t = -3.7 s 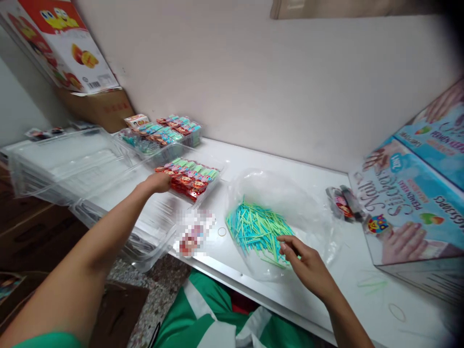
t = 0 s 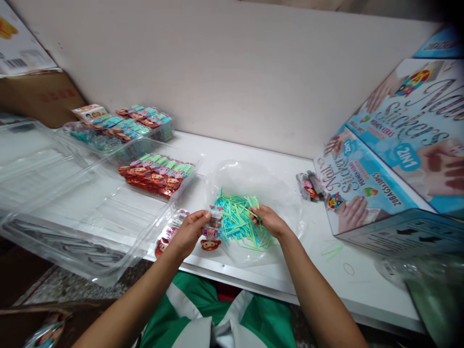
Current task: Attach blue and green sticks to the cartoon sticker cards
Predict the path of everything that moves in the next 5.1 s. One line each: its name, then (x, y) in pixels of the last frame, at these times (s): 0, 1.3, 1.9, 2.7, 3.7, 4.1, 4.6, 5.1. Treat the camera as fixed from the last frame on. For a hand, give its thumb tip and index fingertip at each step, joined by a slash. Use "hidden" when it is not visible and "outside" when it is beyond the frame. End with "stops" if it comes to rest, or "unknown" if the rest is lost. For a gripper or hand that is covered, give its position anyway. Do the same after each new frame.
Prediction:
cartoon sticker card: (212, 229) (233, 239) (243, 217) (234, 238) (233, 233) (230, 236) (230, 237) (232, 241)
bunch of green sticks: (254, 211) (271, 201) (244, 217) (252, 208) (246, 224) (245, 227) (246, 227) (244, 232)
left hand: (212, 214)/(214, 219) (246, 221)/(246, 229) (243, 208)/(247, 211) (241, 213)/(240, 219) (240, 224)/(236, 230) (237, 228)/(238, 230) (238, 229)/(237, 230) (238, 233)/(237, 232)
right hand: (251, 207)/(252, 212) (268, 199)/(261, 203) (244, 226)/(246, 230) (253, 212)/(255, 219) (250, 231)/(257, 237) (249, 236)/(260, 241) (250, 235)/(261, 242) (249, 240)/(257, 245)

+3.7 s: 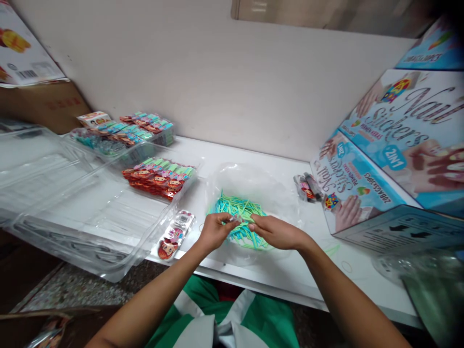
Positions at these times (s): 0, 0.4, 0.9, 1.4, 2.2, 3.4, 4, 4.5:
cartoon sticker card: (233, 225) (232, 227) (232, 227) (234, 231) (232, 254) (234, 253) (233, 256) (233, 256)
bunch of green sticks: (246, 221) (245, 224) (245, 223) (244, 229) (240, 222) (241, 230) (240, 235) (240, 236)
left hand: (240, 221)/(237, 227) (237, 225)/(238, 227) (239, 226)/(237, 228) (238, 230)/(238, 229) (244, 229)/(243, 236) stops
right hand: (250, 227)/(257, 233) (249, 232)/(259, 237) (250, 230)/(260, 237) (249, 236)/(256, 241) (243, 218)/(242, 217) (245, 220)/(246, 222) (245, 220)/(243, 222) (245, 220)/(243, 218)

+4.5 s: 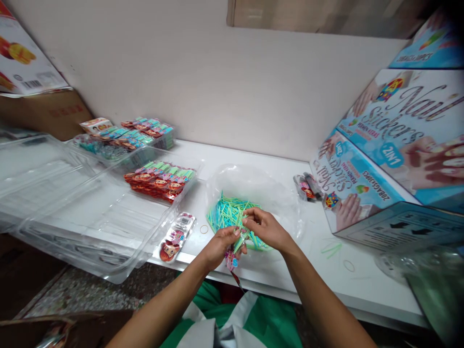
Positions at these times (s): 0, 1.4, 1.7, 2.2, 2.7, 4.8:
cartoon sticker card: (233, 256) (232, 252) (233, 250) (232, 249) (237, 233) hidden
bunch of green sticks: (240, 236) (234, 233) (237, 233) (238, 232) (237, 223) hidden
left hand: (241, 231)/(243, 239) (240, 233)/(239, 231) (243, 234)/(241, 232) (243, 235)/(239, 233) (238, 233)/(238, 223) unknown
right hand: (245, 220)/(243, 218) (259, 229)/(254, 220) (257, 212)/(255, 206) (245, 218)/(242, 219) (248, 220)/(247, 206) (245, 216)/(242, 215)

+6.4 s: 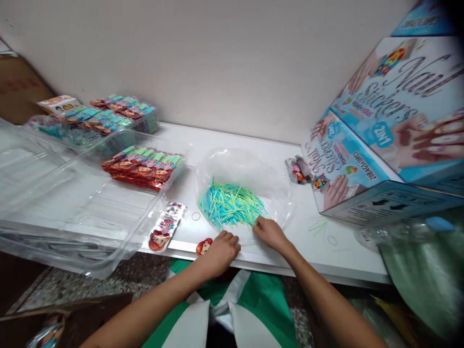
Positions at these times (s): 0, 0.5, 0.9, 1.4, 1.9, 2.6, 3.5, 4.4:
cartoon sticker card: (213, 246) (214, 243) (214, 244) (213, 243) (226, 228) (233, 232) (226, 217) (224, 220)
bunch of green sticks: hidden hidden hidden (252, 199) (251, 195) (240, 201) (239, 204) (237, 215)
left hand: (236, 254)/(236, 254) (238, 251)/(236, 252) (236, 251)/(235, 253) (234, 250)/(234, 252) (236, 225)/(238, 231) (239, 204)/(238, 206) (231, 212)/(230, 216) (230, 218)/(233, 218)
right hand: (256, 225)/(257, 227) (266, 220)/(267, 226) (251, 211)/(258, 217) (248, 199)/(247, 205) (246, 194)/(249, 200) (240, 198)/(234, 204) (240, 210)/(239, 211) (241, 222)/(246, 226)

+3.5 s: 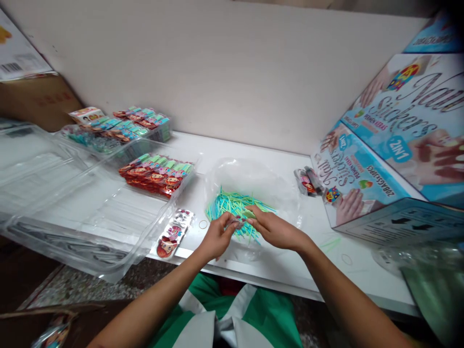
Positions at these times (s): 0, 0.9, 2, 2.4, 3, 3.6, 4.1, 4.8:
cartoon sticker card: (235, 228) (232, 231) (229, 263) stops
bunch of green sticks: (248, 216) (246, 227) (241, 225) (241, 231) stops
left hand: (240, 223)/(238, 227) (239, 229)/(242, 229) (245, 230)/(247, 237) (243, 228)/(246, 236) (246, 230)/(247, 239) (246, 232)/(248, 240) stops
right hand: (248, 222)/(248, 222) (249, 234)/(254, 238) (246, 217)/(245, 223) (249, 223)/(251, 228) (245, 224)/(246, 227) (248, 222)/(245, 225) (245, 224)/(244, 228) (246, 222)/(243, 224)

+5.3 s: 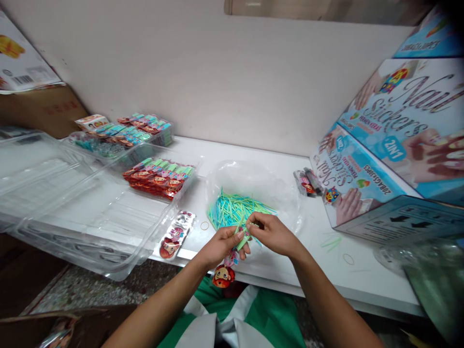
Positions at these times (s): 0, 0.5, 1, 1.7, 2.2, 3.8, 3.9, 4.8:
cartoon sticker card: (229, 262) (228, 261) (228, 259) (228, 260) (228, 261) (154, 170) stops
bunch of green sticks: (243, 237) (244, 235) (242, 232) (237, 234) (239, 238) (166, 158) (160, 163) (160, 163)
left hand: (245, 232)/(251, 239) (244, 232)/(251, 240) (242, 229)/(244, 237) (241, 229)/(243, 233) (244, 233)/(244, 237) (162, 158)/(151, 147) (157, 154)/(148, 149) (188, 228)/(187, 229)
right hand: (250, 227)/(248, 231) (253, 216)/(251, 221) (262, 206)/(258, 208) (260, 209)/(256, 204) (254, 205)/(253, 201) (258, 208)/(255, 202) (260, 208)/(257, 203) (274, 222)/(270, 221)

